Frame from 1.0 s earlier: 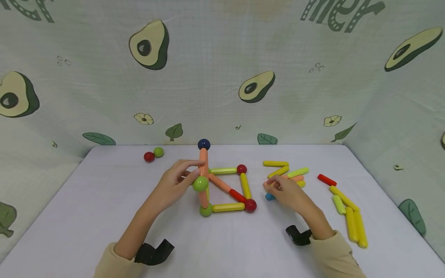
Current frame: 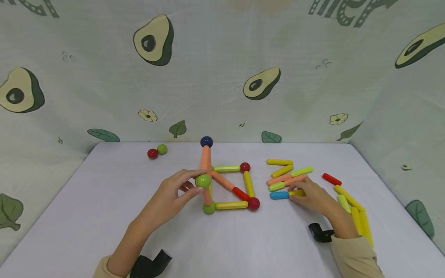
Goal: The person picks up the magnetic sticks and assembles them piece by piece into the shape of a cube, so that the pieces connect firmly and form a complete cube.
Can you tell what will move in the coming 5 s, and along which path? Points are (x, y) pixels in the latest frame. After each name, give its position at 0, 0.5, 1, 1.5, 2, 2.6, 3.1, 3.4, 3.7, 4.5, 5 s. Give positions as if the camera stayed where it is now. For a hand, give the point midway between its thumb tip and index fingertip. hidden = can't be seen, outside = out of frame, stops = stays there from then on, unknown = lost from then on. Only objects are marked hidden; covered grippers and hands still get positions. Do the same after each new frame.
long yellow magnetic stick: (298, 193) (299, 191) (301, 189) (272, 189) (239, 189) (231, 182) stops
left hand: (204, 184) (204, 184) (202, 184) (204, 185) (204, 184) (207, 184) (208, 184) (208, 184) (208, 185) (158, 162) (142, 156)
right hand: (293, 198) (299, 199) (300, 194) (266, 192) (231, 191) (228, 185) (243, 182) (247, 183) stops

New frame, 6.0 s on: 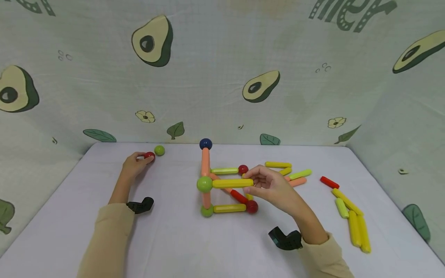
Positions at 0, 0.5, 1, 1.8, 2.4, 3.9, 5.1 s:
red magnetic ball: (149, 157) (164, 177) (203, 221) (228, 230) (228, 231) (228, 231) (247, 204)
left hand: (145, 157) (162, 179) (205, 226) (230, 235) (212, 186) (220, 185) (221, 185)
right hand: (246, 186) (246, 187) (246, 187) (246, 187) (246, 187) (248, 195) (247, 209)

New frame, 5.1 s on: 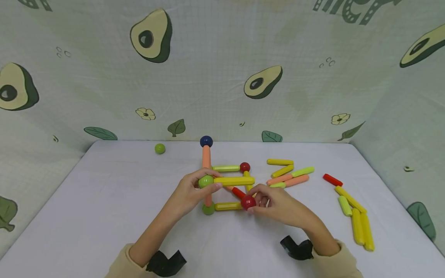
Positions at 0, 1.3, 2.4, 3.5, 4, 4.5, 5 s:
red magnetic ball: (248, 203) (262, 179) stops
long orange magnetic stick: (297, 181) hidden (296, 185) (298, 184) (284, 187) (259, 194) (257, 194)
right hand: (249, 208) (287, 172) (294, 189) (298, 185) (283, 180) (265, 187) (260, 190)

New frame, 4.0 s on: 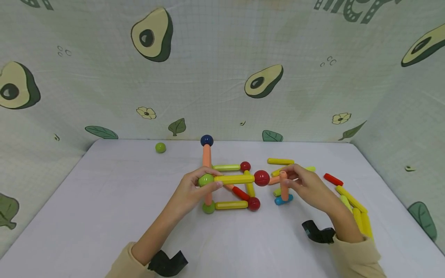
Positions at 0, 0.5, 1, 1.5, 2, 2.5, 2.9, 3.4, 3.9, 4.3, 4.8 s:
long orange magnetic stick: (284, 186) (259, 193) stops
short light green magnetic stick: (277, 192) (277, 192) (277, 192) (277, 192) (277, 192) (277, 192) (277, 192) (277, 192) (284, 194) (288, 186) (285, 200)
long orange magnetic stick: (275, 181) (275, 181) (275, 181) (275, 181) (275, 181) (275, 181) (282, 182) (284, 186) stops
right hand: (284, 179) (265, 186) (260, 189) (261, 190) (278, 182) (289, 186) (288, 184) (291, 188) (288, 196) (292, 190) (284, 201)

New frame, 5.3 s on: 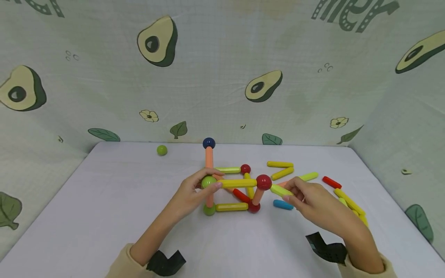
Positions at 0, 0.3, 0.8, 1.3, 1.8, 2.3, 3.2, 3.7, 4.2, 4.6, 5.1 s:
short light green magnetic stick: (281, 191) (279, 189) (279, 190) (281, 188) (273, 198) (239, 199) (222, 190) stops
long orange magnetic stick: (282, 185) (282, 185) (282, 185) (282, 185) (282, 185) (282, 185) (282, 185) (282, 185) (282, 185) (285, 191) (290, 194)
long light green magnetic stick: (307, 177) (307, 177) (307, 177) (307, 177) (307, 177) (307, 177) (307, 177) (307, 177) (307, 177) (308, 176) (316, 182)
right hand: (286, 198) (277, 193) (271, 190) (273, 188) (262, 199) (236, 207) (223, 195) (258, 210) (294, 186) (288, 192) (295, 199)

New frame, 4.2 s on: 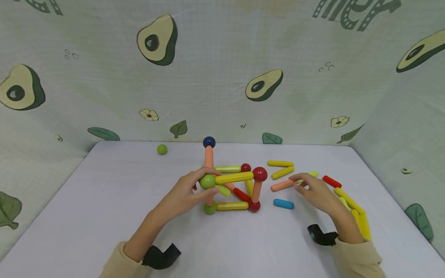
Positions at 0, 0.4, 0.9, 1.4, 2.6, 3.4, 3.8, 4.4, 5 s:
long orange magnetic stick: (283, 185) (285, 191) (291, 195) (295, 186) (257, 208) (240, 202) (238, 203) (237, 199) (240, 199)
long light green magnetic stick: (310, 176) (309, 177) (317, 182) stops
right hand: (294, 186) (288, 191) (295, 198) (297, 193) (261, 214) (240, 209) (239, 210) (237, 205) (257, 211)

